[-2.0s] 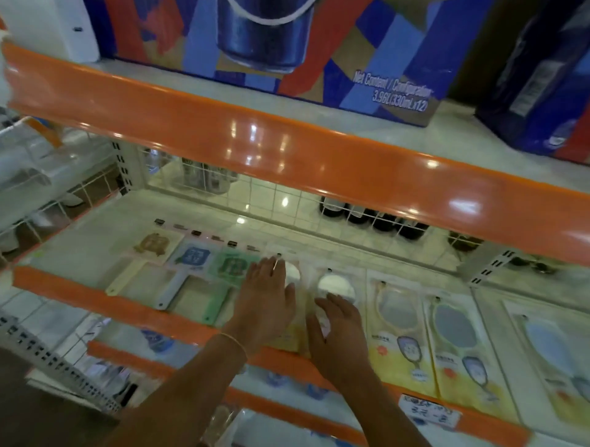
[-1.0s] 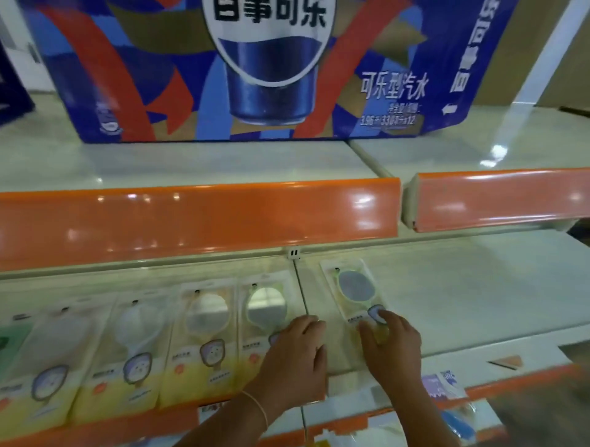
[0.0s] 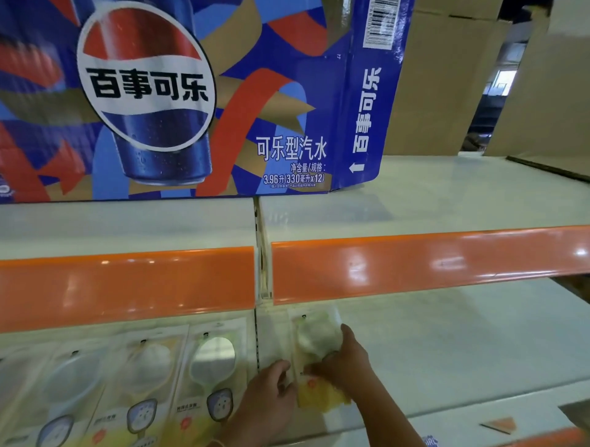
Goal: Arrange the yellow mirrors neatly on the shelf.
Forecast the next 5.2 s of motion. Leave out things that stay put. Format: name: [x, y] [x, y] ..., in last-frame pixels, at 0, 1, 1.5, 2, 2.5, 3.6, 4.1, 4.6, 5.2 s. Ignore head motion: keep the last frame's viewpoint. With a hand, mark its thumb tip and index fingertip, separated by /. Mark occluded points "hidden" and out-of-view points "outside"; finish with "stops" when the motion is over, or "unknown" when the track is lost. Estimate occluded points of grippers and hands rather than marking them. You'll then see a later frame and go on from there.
green oval mirror in yellow packet: [320, 357] [253, 406] [228, 382] [229, 381] [227, 384] [223, 383] stops
left hand: [298, 380]/[295, 361] [213, 375]/[211, 398] [156, 422]/[163, 399] outside/[170, 402] outside/[169, 410] [140, 437]/[150, 382] [139, 437]/[153, 381] [130, 442]/[152, 382] [141, 438]/[154, 381]
right hand: [302, 369]/[334, 334] [261, 376]/[261, 397] [225, 356]/[235, 359] [222, 390]/[239, 368] [219, 387]/[238, 368] [218, 382]/[228, 363] [211, 386]/[235, 361] stops

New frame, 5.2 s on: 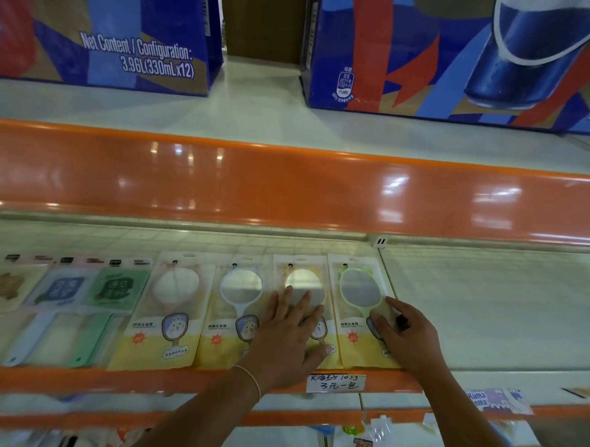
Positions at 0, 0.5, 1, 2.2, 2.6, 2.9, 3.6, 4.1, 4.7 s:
left hand: [329, 345]/[321, 301] [297, 337]/[288, 313] [204, 323]/[198, 296] [164, 317]/[171, 293] [104, 305]/[117, 284] [106, 306]/[118, 288] [29, 316]/[40, 312] [41, 326]/[31, 314] [28, 336]/[29, 329]
right hand: [373, 316]/[386, 298] [381, 315]/[382, 305] [244, 322]/[254, 302] [233, 321]/[246, 312] [166, 325]/[182, 309] [161, 326]/[177, 316] [162, 326]/[175, 320] [54, 345]/[111, 344] [62, 342]/[104, 345]

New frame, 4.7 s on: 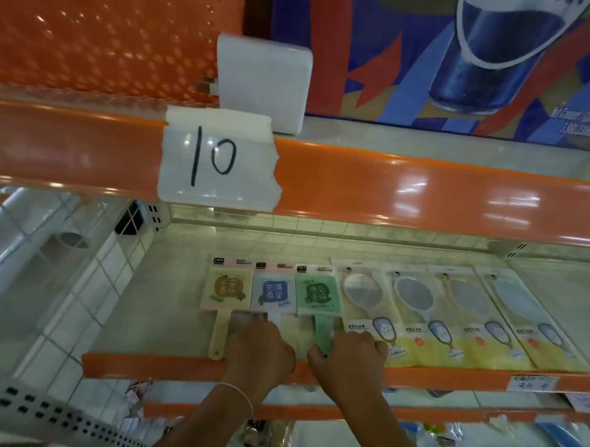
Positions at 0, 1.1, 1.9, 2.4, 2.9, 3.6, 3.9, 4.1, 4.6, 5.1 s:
yellow square hand mirror: [227, 298] [227, 298] [227, 298] [230, 286] [234, 299] [229, 299] stops
left hand: [285, 334]/[273, 328] [285, 333]/[269, 339] [285, 333]/[269, 338] [259, 296]/[246, 300] [243, 288]/[238, 269] [236, 284]/[228, 256] [225, 282]/[215, 257] [222, 283]/[214, 258] [222, 290]/[221, 260] [266, 298]/[240, 264]
right hand: [316, 340]/[334, 343] [316, 343]/[329, 355] [315, 340]/[329, 352] [310, 325]/[322, 314] [273, 310]/[279, 281] [272, 307]/[279, 280] [278, 314]/[285, 283] [276, 316]/[282, 290] [275, 318]/[282, 290] [292, 311]/[299, 288]

